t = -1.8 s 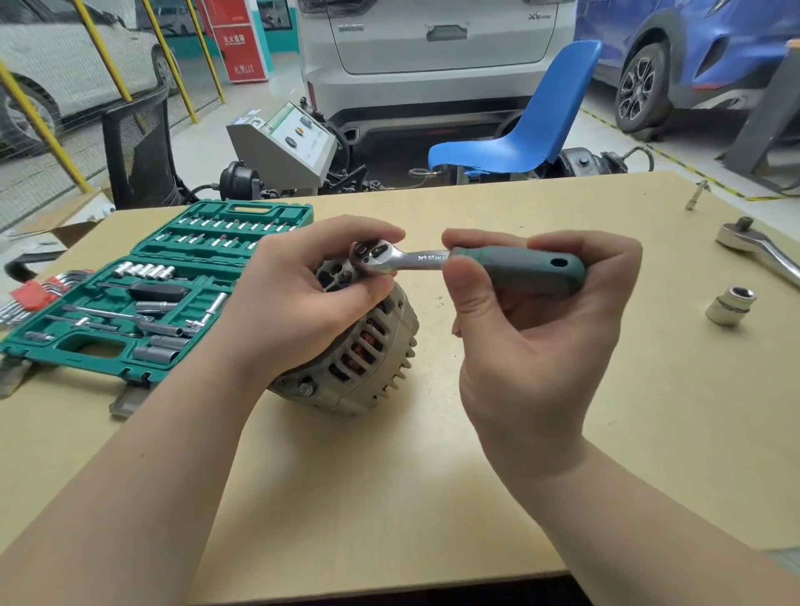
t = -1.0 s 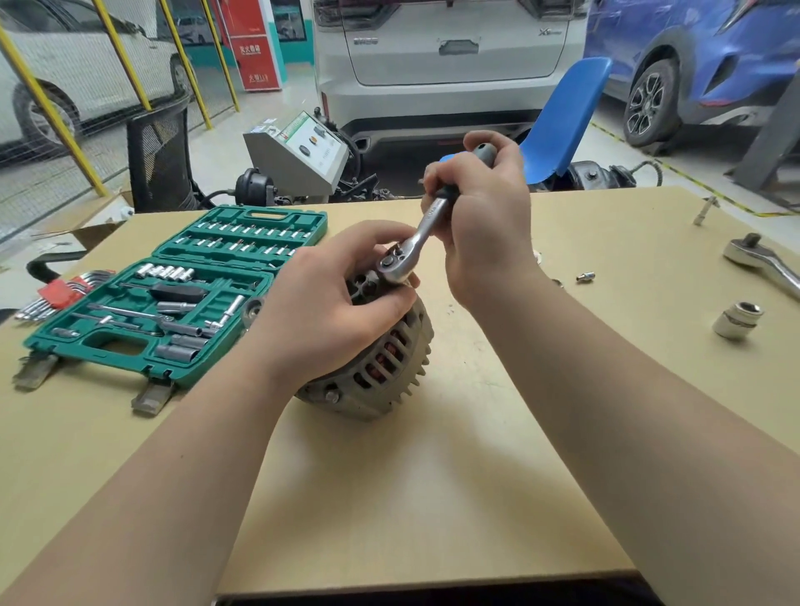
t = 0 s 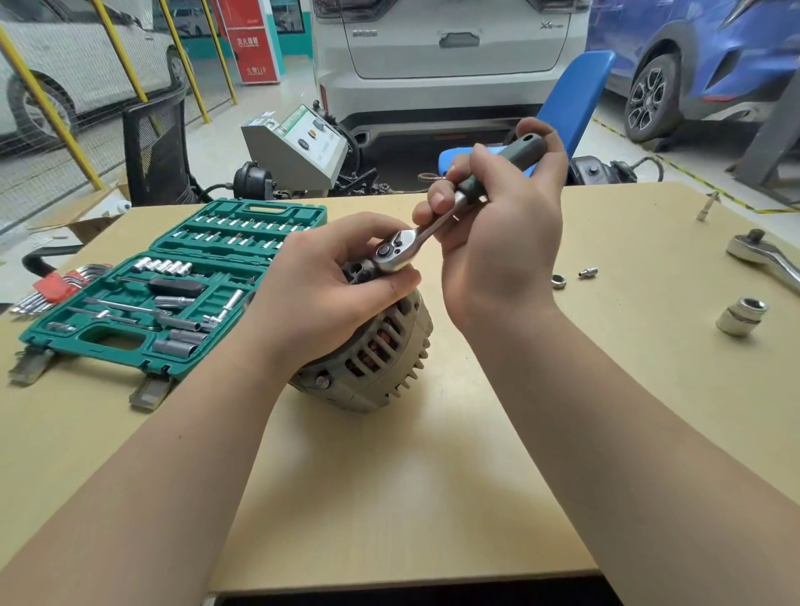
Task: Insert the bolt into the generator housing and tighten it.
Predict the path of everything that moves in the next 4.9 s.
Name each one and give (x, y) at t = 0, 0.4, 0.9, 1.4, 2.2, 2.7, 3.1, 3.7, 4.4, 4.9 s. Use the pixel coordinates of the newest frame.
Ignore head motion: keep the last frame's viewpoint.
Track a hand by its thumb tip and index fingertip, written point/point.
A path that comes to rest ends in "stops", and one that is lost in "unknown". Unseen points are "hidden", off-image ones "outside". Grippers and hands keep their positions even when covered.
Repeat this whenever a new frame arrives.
green-handled ratchet wrench: (460, 202) (484, 235) (479, 243) (416, 200) (433, 200) (443, 208) (454, 204) (449, 198) (442, 206) (461, 196)
left hand: (410, 273)/(409, 241) (409, 277)/(409, 252) (405, 278)/(405, 255) (407, 281)/(399, 254) (414, 279)/(403, 267) (408, 280)/(396, 274) (405, 278)/(394, 264) (399, 276)/(394, 241) (398, 270)/(399, 246) (391, 237)/(405, 255)
right hand: (467, 173)/(501, 130) (491, 225)/(549, 197) (485, 250)/(537, 214) (431, 167)/(416, 159) (483, 114)/(444, 147) (523, 123)/(478, 158) (510, 127)/(480, 154) (498, 103)/(468, 165) (485, 127)/(468, 166) (488, 122)/(475, 173)

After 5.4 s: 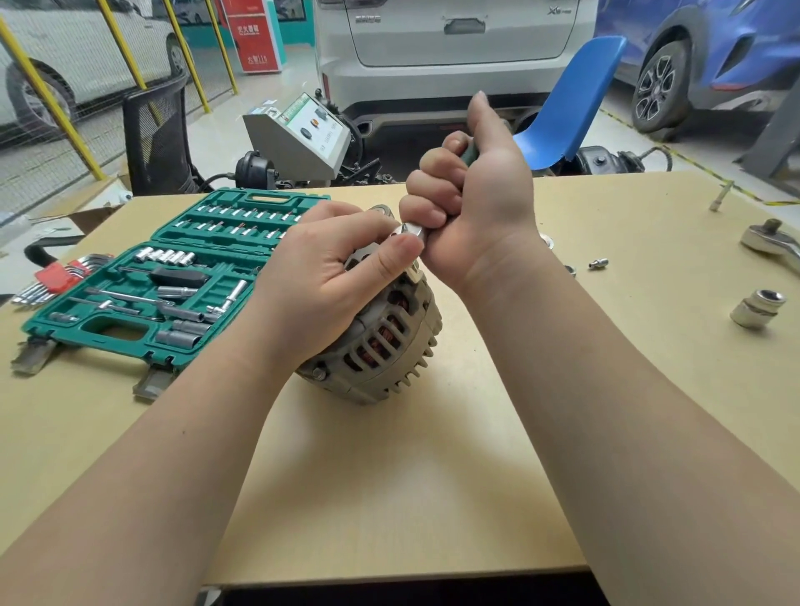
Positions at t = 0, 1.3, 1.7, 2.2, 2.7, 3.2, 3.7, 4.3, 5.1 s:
green-handled ratchet wrench: (448, 187) (489, 197) (481, 195) (466, 160) (484, 276) (469, 282) (517, 308) stops
gray metal generator: (371, 327) (373, 331) (368, 328) (363, 323) (365, 319) (369, 307) (373, 291) stops
left hand: (406, 230)/(411, 256) (416, 287)/(406, 269) (415, 276)/(403, 261) (407, 275)/(403, 260) (411, 257)/(413, 255) (416, 230)/(419, 239) (404, 155)/(409, 189) (288, 220)/(331, 240) (262, 233)/(293, 272)
right hand: (470, 105)/(455, 150) (502, 132)/(507, 173) (501, 126)/(499, 173) (511, 37)/(486, 109) (473, 273)/(464, 263) (469, 278)/(461, 262) (422, 248)/(414, 224) (401, 259)/(405, 222) (443, 230)/(430, 208)

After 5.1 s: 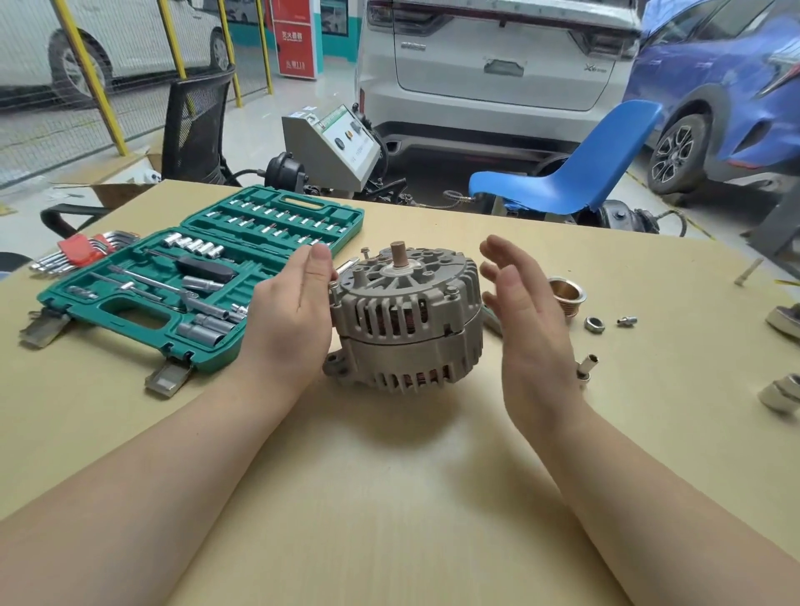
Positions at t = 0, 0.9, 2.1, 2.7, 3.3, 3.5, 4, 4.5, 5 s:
green-handled ratchet wrench: (495, 325) (495, 325) (495, 325) (495, 325) (495, 325) (560, 349) (597, 269) (545, 193) (532, 219)
gray metal generator: (406, 319) (454, 320) (467, 329) (471, 324) (475, 321) (467, 322) (463, 315) stops
long steel housing bolt: hidden (445, 281) (469, 291) (480, 287) (493, 284) stops
left hand: (315, 243)/(333, 286) (434, 321)/(417, 268) (428, 298)/(430, 270) (454, 302)/(441, 277) (462, 247)/(469, 254) (505, 262)/(507, 258) (493, 274)/(494, 268) (480, 266)/(495, 266) (485, 275)/(495, 261)
right hand: (500, 270)/(484, 245) (524, 275)/(504, 253) (479, 276)/(473, 281) (474, 254)/(475, 270) (531, 386)/(545, 356) (571, 383)/(569, 372) (580, 236)/(586, 240) (517, 189)/(522, 210) (500, 216)/(495, 230)

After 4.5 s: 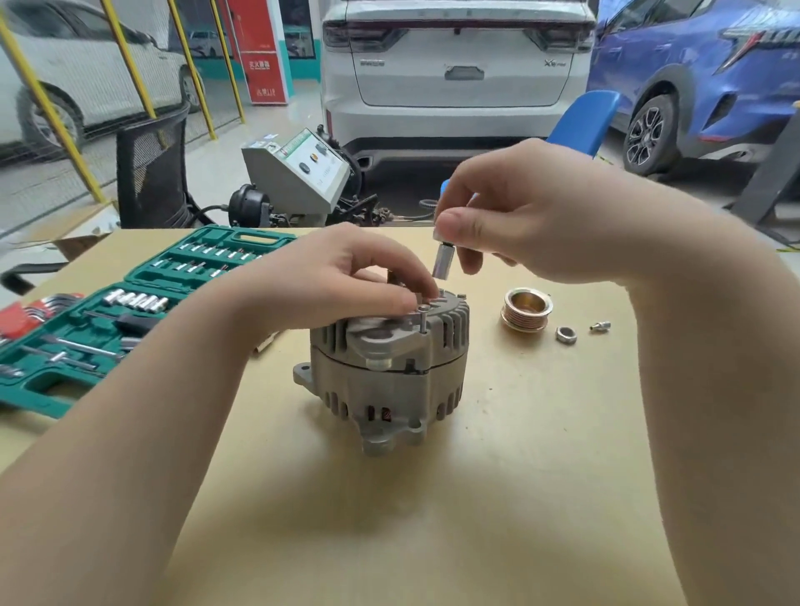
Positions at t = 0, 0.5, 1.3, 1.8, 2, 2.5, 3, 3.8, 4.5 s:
green-handled ratchet wrench: (452, 225) (454, 258) (441, 270) (462, 274) (446, 272) (455, 251) (450, 200) (433, 223) (366, 280)
left hand: (412, 303)/(431, 299) (417, 312)/(433, 292) (442, 299)/(425, 285) (421, 315)/(429, 290) (424, 302)/(428, 264) (413, 257)/(420, 218) (434, 256)/(460, 194) (438, 208)/(437, 204) (392, 257)/(373, 274)
right hand: (437, 216)/(449, 237) (422, 248)/(420, 263) (408, 268)/(427, 265) (448, 270)/(390, 257) (445, 271)/(398, 254) (462, 257)/(438, 230) (454, 220)/(464, 165) (460, 265)/(440, 238) (433, 285)/(412, 279)

